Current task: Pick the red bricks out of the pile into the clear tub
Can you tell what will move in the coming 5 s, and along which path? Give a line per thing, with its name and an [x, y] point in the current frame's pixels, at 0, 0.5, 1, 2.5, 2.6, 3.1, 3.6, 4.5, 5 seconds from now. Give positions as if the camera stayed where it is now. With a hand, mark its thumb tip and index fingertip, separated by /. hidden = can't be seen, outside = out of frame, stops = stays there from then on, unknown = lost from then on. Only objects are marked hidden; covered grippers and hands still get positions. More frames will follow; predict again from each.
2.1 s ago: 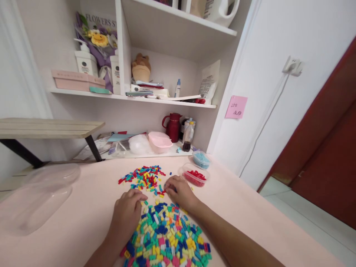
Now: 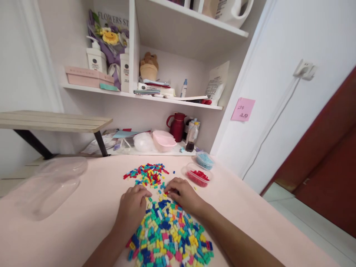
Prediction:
left hand: [142, 197]/[152, 198] [142, 197]/[152, 198] [142, 196]/[152, 197] [142, 196]/[151, 198] [142, 196]/[151, 198] [137, 192]/[145, 191] [123, 190]/[130, 187] [145, 196]/[156, 195] [145, 198]/[157, 188]
right hand: [169, 195]/[164, 193] [172, 195]/[168, 193] [172, 189]/[169, 190] [169, 193]/[165, 193] [169, 193]/[166, 194] [172, 190]/[168, 192] [201, 167]/[198, 163] [165, 190]/[158, 189] [164, 197]/[157, 189]

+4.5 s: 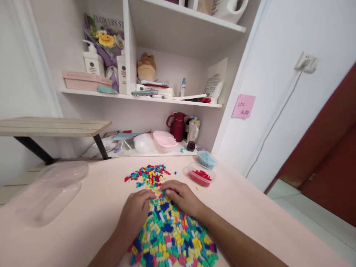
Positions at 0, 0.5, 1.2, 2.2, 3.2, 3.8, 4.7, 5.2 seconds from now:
small red brick: hidden hidden [162, 196] [167, 193] [168, 193] [168, 193] [176, 180] hidden
left hand: [146, 199]/[158, 197] [146, 201]/[158, 190] [141, 202]/[156, 196] [137, 194]/[145, 192] [137, 195]/[144, 193] [137, 196]/[145, 193] [135, 194]/[141, 191] [134, 194]/[140, 191]
right hand: [166, 192]/[159, 191] [165, 199]/[158, 191] [169, 190]/[166, 196] [172, 195]/[163, 189] [183, 179]/[178, 180] [188, 176]/[182, 173] [179, 184]/[177, 182] [203, 169]/[199, 162]

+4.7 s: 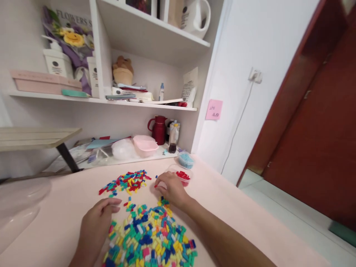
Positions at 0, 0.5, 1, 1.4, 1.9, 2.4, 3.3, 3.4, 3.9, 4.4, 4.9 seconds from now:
left hand: [111, 207]/[118, 203] [110, 208]/[118, 203] [117, 213]/[130, 217] [117, 210]/[133, 204] [116, 209]/[127, 201] [122, 215]/[137, 200] [121, 211]/[134, 205] [121, 210]/[134, 206] [120, 210]/[131, 207] [117, 211]/[131, 206] [120, 213]/[134, 209]
right hand: [159, 188]/[157, 187] [182, 171]/[178, 164] [142, 214]/[136, 207] [145, 202]/[141, 203] [149, 198]/[140, 190] [149, 197]/[141, 190] [148, 200]/[145, 202] [148, 200]/[146, 202] [181, 165]/[180, 165] [161, 190]/[152, 185] [147, 203]/[137, 202]

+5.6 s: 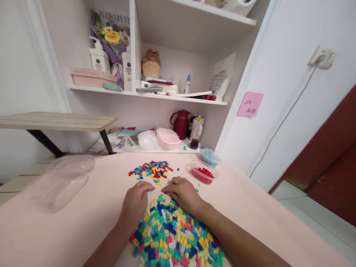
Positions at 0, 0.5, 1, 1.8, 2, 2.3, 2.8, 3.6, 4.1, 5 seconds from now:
small red brick: [164, 192] [195, 165] hidden hidden hidden hidden hidden hidden hidden hidden
small red brick: hidden hidden hidden hidden hidden hidden hidden [163, 179] [178, 162] hidden
left hand: [144, 192]/[156, 190] [137, 189]/[144, 185] [137, 187]/[142, 184] [133, 187]/[139, 184] [133, 187]/[139, 184] [137, 187]/[145, 181] [141, 195]/[153, 183] [144, 192]/[155, 194] [145, 190]/[153, 191] [144, 192]/[156, 187]
right hand: [167, 193]/[162, 192] [191, 167]/[188, 168] [206, 162]/[200, 160] [183, 179]/[179, 179] [178, 184]/[172, 182] [175, 185]/[168, 181] [162, 184]/[155, 178] [168, 181]/[165, 179] [183, 164]/[181, 165] [179, 172]/[175, 168]

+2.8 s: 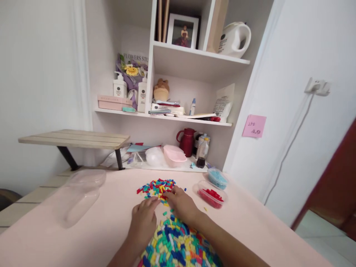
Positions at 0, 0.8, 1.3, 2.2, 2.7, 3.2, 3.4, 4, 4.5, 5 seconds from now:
small red brick: hidden [171, 199] [186, 181] hidden hidden hidden hidden hidden hidden hidden
left hand: [149, 215]/[161, 202] [152, 212]/[163, 215] [153, 210]/[161, 212] [153, 211]/[164, 206] [154, 216]/[167, 210] [156, 214]/[166, 211] [156, 214]/[166, 212] [156, 215]/[166, 212] [155, 214]/[166, 211] [156, 212]/[166, 212]
right hand: [170, 204]/[163, 197] [175, 201]/[173, 199] [191, 183]/[189, 184] [187, 192]/[183, 187] [176, 207]/[170, 203] [178, 204]/[174, 204] [176, 206]/[170, 204] [176, 210]/[172, 206] [176, 212]/[178, 209] [201, 183]/[199, 181]

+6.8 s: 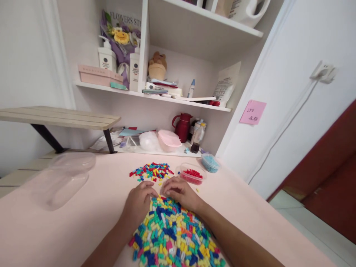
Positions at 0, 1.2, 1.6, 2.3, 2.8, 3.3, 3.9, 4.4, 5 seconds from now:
small red brick: hidden [169, 186] [181, 173] hidden hidden hidden hidden hidden hidden
left hand: [146, 196]/[158, 198] [146, 195]/[157, 198] [139, 190]/[147, 189] [143, 190]/[151, 182] [145, 193]/[157, 189] [144, 198]/[158, 187] [144, 196]/[156, 186] [144, 195]/[155, 194] [141, 191]/[149, 189]
right hand: [166, 193]/[163, 196] [173, 187]/[169, 187] [186, 173]/[182, 172] [167, 190]/[164, 174] [170, 181]/[162, 181] [169, 184]/[164, 187] [167, 186]/[162, 186] [169, 182]/[163, 185] [169, 184]/[167, 185]

